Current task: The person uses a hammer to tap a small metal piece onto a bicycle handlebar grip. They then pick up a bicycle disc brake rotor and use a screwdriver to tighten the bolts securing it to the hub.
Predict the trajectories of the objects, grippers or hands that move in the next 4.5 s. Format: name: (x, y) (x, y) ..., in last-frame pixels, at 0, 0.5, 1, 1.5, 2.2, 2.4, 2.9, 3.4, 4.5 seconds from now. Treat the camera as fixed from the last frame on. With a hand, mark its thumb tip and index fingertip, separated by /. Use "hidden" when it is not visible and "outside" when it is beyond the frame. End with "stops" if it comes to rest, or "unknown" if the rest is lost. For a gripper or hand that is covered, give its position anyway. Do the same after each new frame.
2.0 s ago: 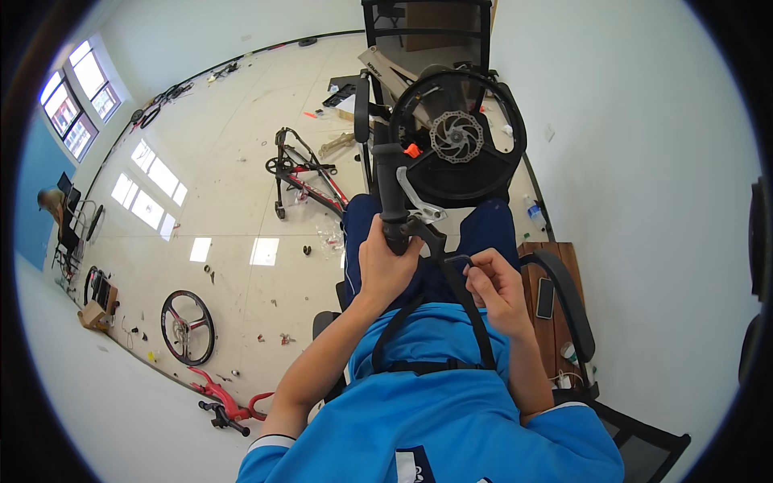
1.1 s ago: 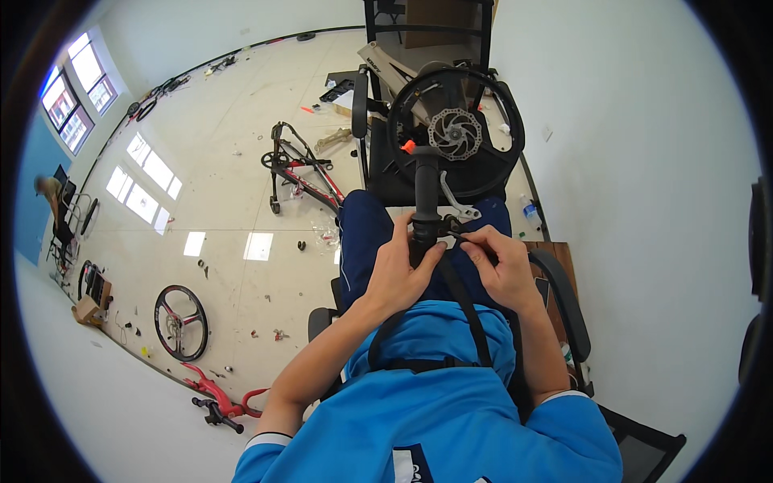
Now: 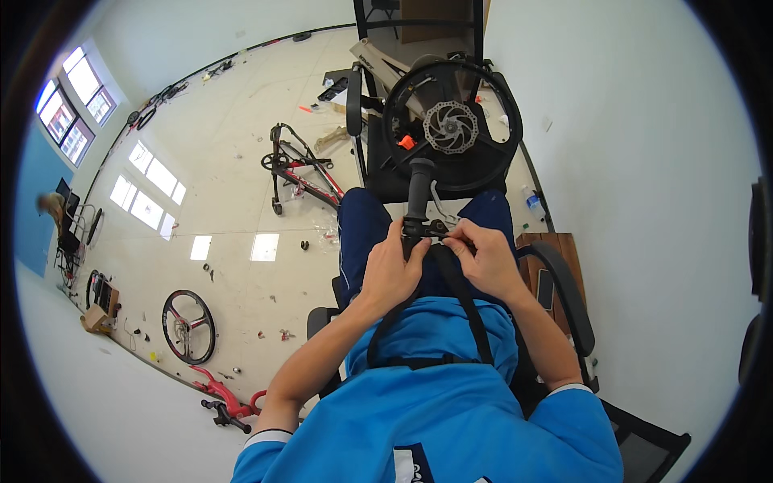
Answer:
black handlebar with grip and brake lever: (413, 229) (416, 237) (421, 242) (423, 246) (407, 234) (407, 231) (408, 231) (427, 241) (410, 239)
small hex key: (444, 238) (453, 243) (458, 252) (461, 245) (451, 211) (441, 230) (444, 227) hidden (445, 236)
left hand: (426, 242)/(409, 222) (436, 247)/(433, 229) (445, 263)/(441, 229) (447, 264)/(443, 247) (436, 250)/(430, 244) (434, 244)/(424, 238) (434, 245)/(422, 214) (418, 250)/(415, 216) (436, 264)/(428, 260)
right hand: (450, 242)/(455, 242) (461, 250)/(461, 243) (465, 257)/(473, 249) (461, 256)/(475, 245) (449, 214)/(462, 223) (442, 237)/(457, 240) (439, 227)/(451, 216) (446, 238)/(451, 219) (450, 245)/(447, 249)

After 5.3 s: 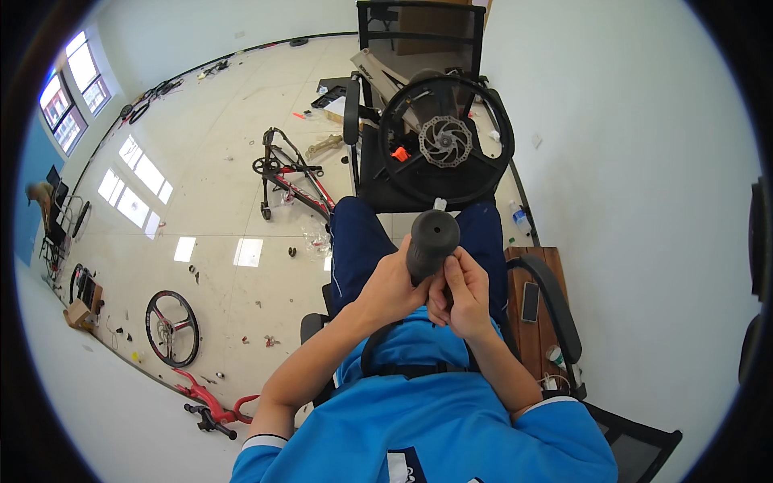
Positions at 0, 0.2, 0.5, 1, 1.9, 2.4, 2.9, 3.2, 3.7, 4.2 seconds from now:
black handlebar with grip and brake lever: (423, 260) (420, 256) (419, 254) (412, 252) (417, 264) (419, 270) (417, 261) (411, 258) (397, 251) (393, 254)
small hex key: (448, 290) (447, 250) (444, 242) (443, 263) (452, 276) (450, 257) (441, 250) (441, 251) (461, 269) (436, 244)
left hand: (432, 274)/(430, 250) (433, 268)/(431, 269) (430, 270)/(430, 266) (425, 261)/(420, 271) (428, 245)/(421, 291) (432, 256)/(427, 299) (442, 261)/(424, 275) (431, 259)/(418, 276) (409, 241)/(410, 271) (405, 237)/(412, 274)
right hand: (451, 259)/(441, 274) (449, 257)/(443, 273) (446, 251)/(438, 267) (452, 260)/(450, 304) (457, 284)/(478, 306) (456, 264)/(468, 270) (439, 252)/(444, 257) (444, 259)/(443, 263) (447, 274)/(458, 287) (444, 251)/(447, 267)

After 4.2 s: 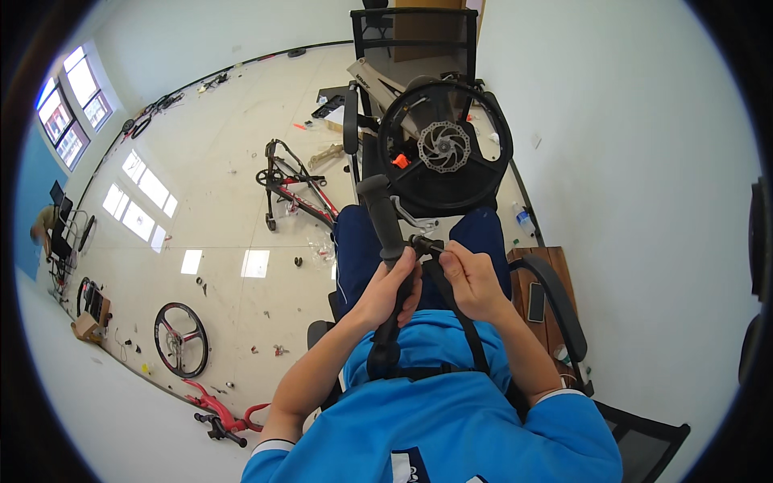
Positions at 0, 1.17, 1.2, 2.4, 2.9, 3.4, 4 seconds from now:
black handlebar with grip and brake lever: (394, 260) (420, 275) (417, 273) (386, 252) (368, 261) (371, 193) hidden
small hex key: (435, 248) (458, 274) (456, 271) (410, 267) (447, 224) hidden hidden
left hand: (404, 242)/(414, 278) (438, 274)/(419, 302) (434, 270)/(418, 300) (390, 230)/(398, 267) (363, 234)/(378, 269) (373, 177)/(383, 204) (361, 178)/(374, 204)
right hand: (443, 255)/(447, 270) (461, 289)/(489, 267) (461, 284)/(487, 261) (412, 276)/(413, 270) (453, 221)/(448, 224) (514, 212)/(509, 213) (452, 215)/(452, 215)

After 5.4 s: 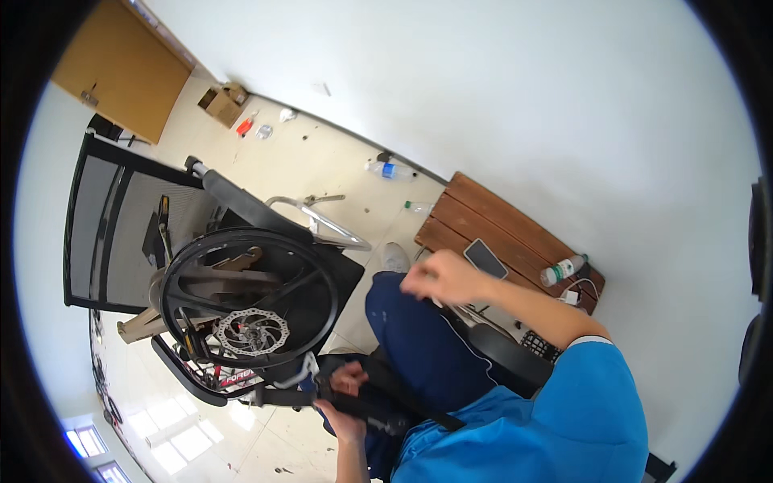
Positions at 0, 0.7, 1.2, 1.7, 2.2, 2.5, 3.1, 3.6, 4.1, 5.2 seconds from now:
black handlebar with grip and brake lever: (326, 401) (498, 230) (507, 229) (493, 232) stops
long hex key: (419, 260) hidden hidden (355, 379) (296, 399) (302, 402) (299, 393) (309, 388) (336, 315) (307, 343)
left hand: (310, 403)/(351, 380) (323, 392)/(340, 385) (328, 407)/(342, 401) (356, 392)/(349, 376) (284, 396)/(288, 396) (299, 395)/(304, 395) (307, 391)/(311, 392) (317, 387)/(321, 389) (298, 319)/(302, 319) (269, 334)/(275, 329)
right hand: (407, 287)/(409, 290) (498, 241)/(504, 235) (510, 228)/(516, 228) (374, 373)/(374, 374) (340, 348)/(332, 338) (306, 320)/(298, 311) (334, 309)/(321, 295) (339, 304)/(335, 298) (357, 319)/(361, 316) (328, 344)/(330, 342)

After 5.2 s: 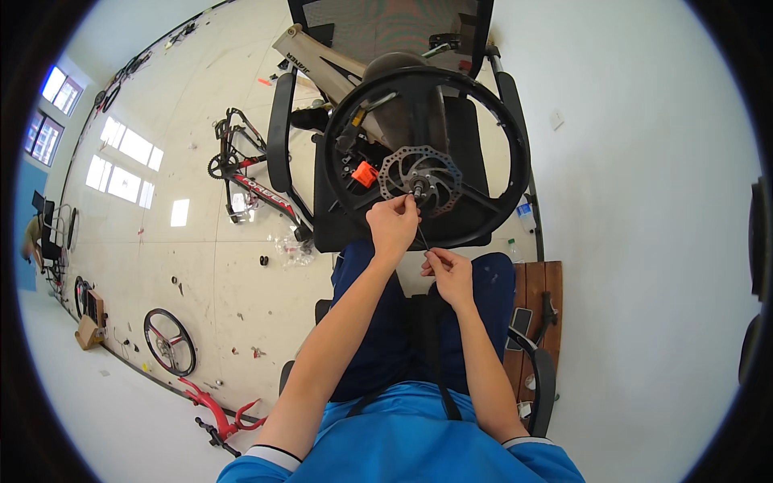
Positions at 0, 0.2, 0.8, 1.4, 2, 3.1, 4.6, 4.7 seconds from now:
long hex key: (422, 237) (421, 235) (445, 208) (435, 227) (431, 220) (409, 230) (424, 224) (421, 227)
right hand: (428, 255)/(425, 255) (428, 254)/(425, 254) (472, 212)/(470, 211) (449, 236)/(445, 236) (452, 234)/(447, 233) (414, 247)/(405, 253) (437, 237)/(434, 254) (431, 242)/(428, 259)

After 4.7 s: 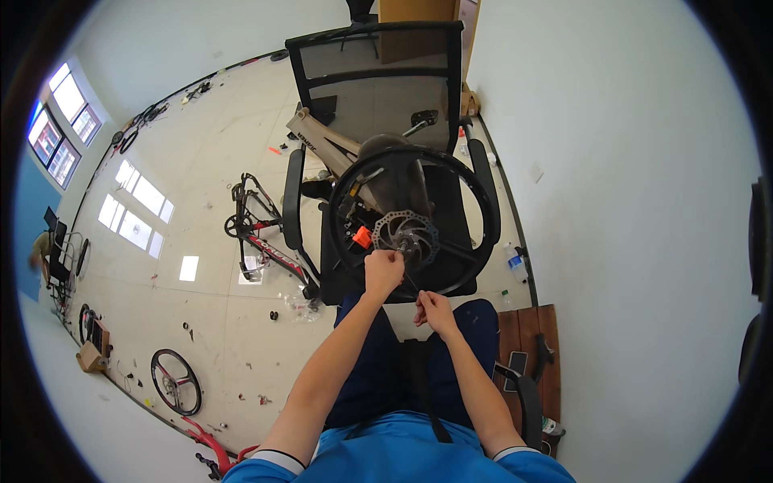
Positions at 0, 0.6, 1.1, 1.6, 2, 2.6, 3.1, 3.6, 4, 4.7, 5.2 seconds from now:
long hex key: (411, 279) (396, 283) (403, 280) (399, 279) (407, 275) (419, 253) (419, 275) (417, 276) (415, 284) (420, 276) (424, 271)
right hand: (421, 291)/(419, 306) (393, 292)/(388, 307) (403, 285)/(398, 306) (399, 283)/(395, 304) (409, 280)/(416, 304) (431, 251)/(450, 268) (425, 284)/(425, 307) (422, 285)/(423, 307) (416, 285)/(416, 307) (400, 288)/(393, 303) (438, 273)/(444, 296)

